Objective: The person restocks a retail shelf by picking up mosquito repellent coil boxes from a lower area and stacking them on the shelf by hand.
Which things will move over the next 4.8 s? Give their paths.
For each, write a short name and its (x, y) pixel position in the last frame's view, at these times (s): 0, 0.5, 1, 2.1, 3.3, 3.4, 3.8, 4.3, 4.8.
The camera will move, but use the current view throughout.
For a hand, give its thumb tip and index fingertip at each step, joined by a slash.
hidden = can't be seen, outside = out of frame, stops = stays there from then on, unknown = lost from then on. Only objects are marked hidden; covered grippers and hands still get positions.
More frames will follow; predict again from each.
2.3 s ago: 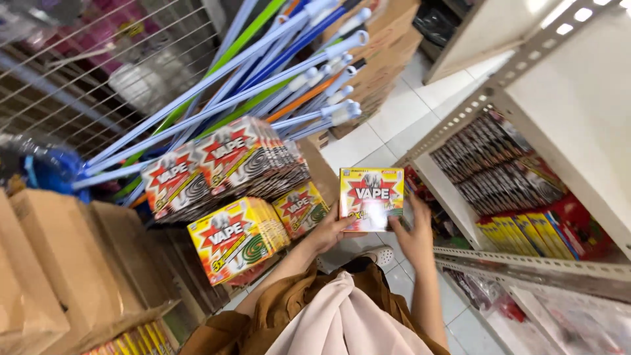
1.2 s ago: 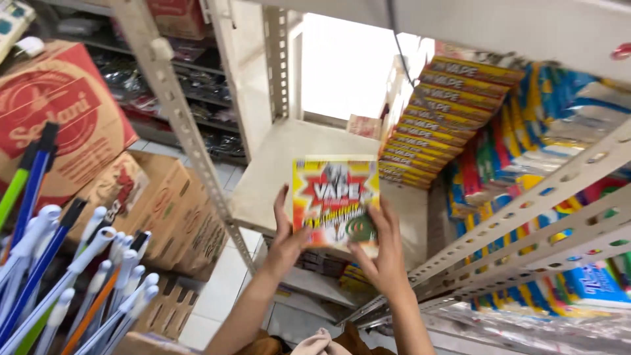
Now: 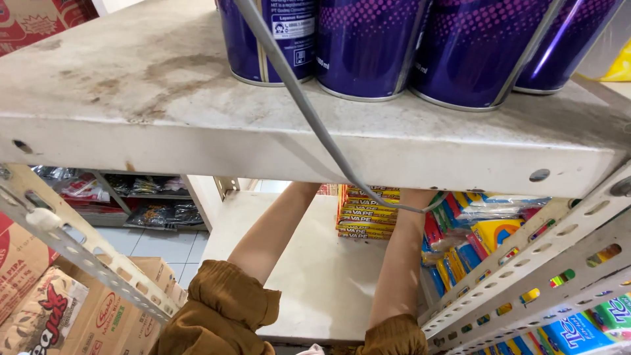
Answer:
yellow VAPE mosquito coil box: (391, 158) (401, 147) (401, 147) (401, 147) (401, 147) (401, 147) (401, 147) (401, 147) hidden
yellow VAPE mosquito coil box: outside outside outside outside outside outside outside (275, 268) (397, 171)
left hand: (355, 135)/(358, 126) (323, 186)/(321, 159) outside outside outside outside outside (231, 314)/(215, 267) (364, 139)/(364, 133)
right hand: (412, 151)/(422, 145) (335, 204)/(358, 179) outside outside outside outside outside (290, 335)/(304, 297) (410, 162)/(460, 165)

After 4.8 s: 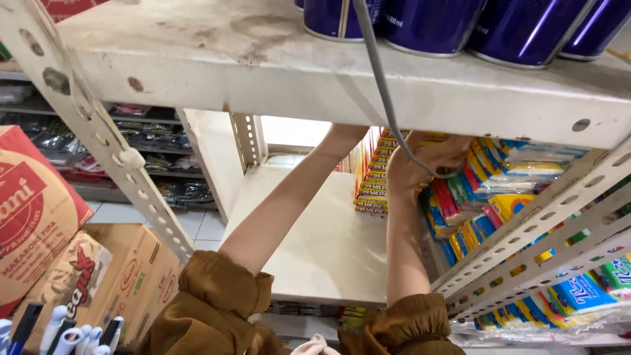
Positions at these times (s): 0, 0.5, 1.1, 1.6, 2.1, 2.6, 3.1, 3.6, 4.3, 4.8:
yellow VAPE mosquito coil box: (414, 136) (415, 130) (416, 122) hidden hidden hidden hidden hidden hidden hidden
yellow VAPE mosquito coil box: outside outside outside outside outside outside outside outside outside (319, 224)
left hand: (383, 108)/(383, 103) (393, 106)/(393, 89) (389, 118)/(389, 98) (215, 352)/(208, 335) outside outside outside outside outside (290, 261)/(272, 220)
right hand: (429, 124)/(475, 124) (424, 117)/(442, 111) (395, 143)/(438, 131) (255, 309)/(246, 299) outside outside outside outside outside (334, 271)/(355, 236)

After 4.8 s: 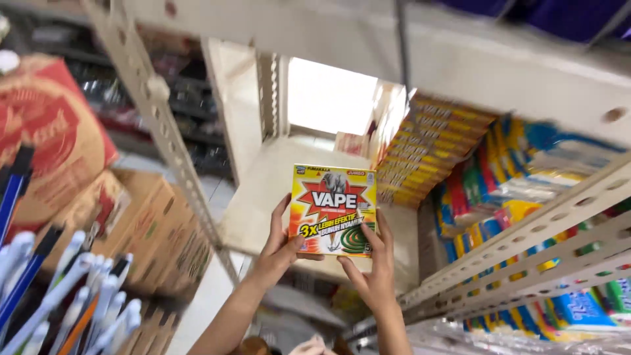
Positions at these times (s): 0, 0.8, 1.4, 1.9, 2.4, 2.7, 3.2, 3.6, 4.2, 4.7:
yellow VAPE mosquito coil box: (333, 210) (448, 109) (453, 104) (456, 100) hidden hidden hidden hidden hidden hidden
left hand: (301, 238)/(289, 200) (419, 84)/(420, 76) (437, 83)/(435, 72) (429, 95)/(427, 77) (203, 309)/(208, 296) outside outside outside outside outside
right hand: (341, 256)/(366, 225) (467, 96)/(519, 100) (475, 87)/(471, 100) (397, 140)/(439, 121) (244, 291)/(237, 285) outside outside outside outside outside

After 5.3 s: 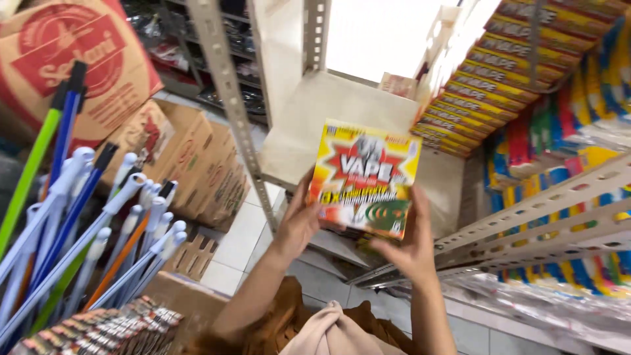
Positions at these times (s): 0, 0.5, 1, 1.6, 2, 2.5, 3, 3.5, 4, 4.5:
yellow VAPE mosquito coil box: (363, 179) outside outside outside hidden hidden hidden hidden hidden hidden
left hand: (318, 202)/(318, 166) outside outside outside (360, 138)/(366, 127) (136, 328)/(138, 314) outside outside outside outside
right hand: (374, 242)/(414, 185) (577, 38)/(629, 14) outside (567, 2)/outside (396, 153)/(400, 131) (214, 263)/(205, 255) outside outside outside outside

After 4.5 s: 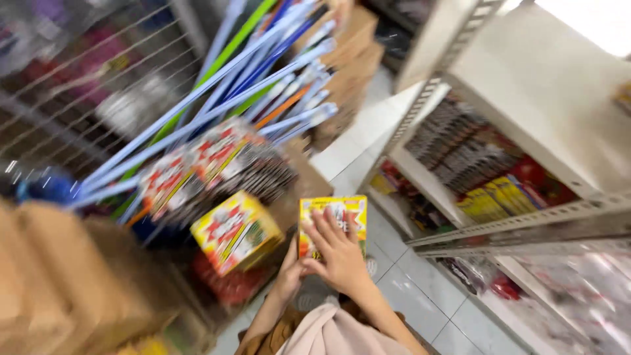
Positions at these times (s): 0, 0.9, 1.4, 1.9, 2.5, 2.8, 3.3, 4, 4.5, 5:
yellow VAPE mosquito coil box: (333, 229) (563, 176) (609, 105) (630, 50) (630, 53) outside stops
yellow VAPE mosquito coil box: (231, 232) (231, 232) (231, 232) (231, 232) (231, 232) (231, 232) (231, 232) (255, 222) (265, 230) (337, 217)
left hand: (306, 254)/(304, 227) (522, 188)/(517, 156) (567, 131)/(574, 105) (588, 62)/(599, 44) (580, 94)/(603, 59) (461, 152)/(474, 137) (267, 226)/(248, 214) (252, 250)/(247, 252) (261, 258)/(249, 243) (324, 250)/(310, 226)
right hand: (306, 259)/(309, 222) (545, 218)/(574, 198) (593, 144)/(611, 124) (621, 74)/(629, 68) outside (581, 70)/(583, 55) (326, 189)/(316, 185) (290, 222)/(290, 214) (302, 233)/(303, 220) (348, 210)/(352, 178)

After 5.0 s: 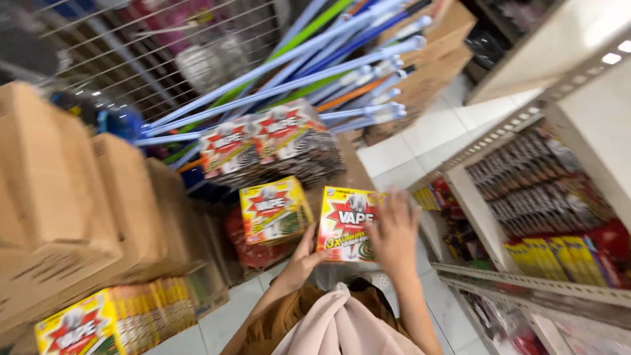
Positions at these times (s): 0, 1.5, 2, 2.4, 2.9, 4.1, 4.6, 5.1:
yellow VAPE mosquito coil box: (351, 225) outside outside outside outside hidden hidden hidden
left hand: (328, 251)/(323, 221) outside outside outside outside (278, 243)/(259, 233) (268, 234)/(254, 222) (253, 248)/(246, 228)
right hand: (365, 220)/(379, 190) outside outside outside outside (369, 237)/(361, 227) (310, 237)/(316, 213) (302, 230)/(306, 223)

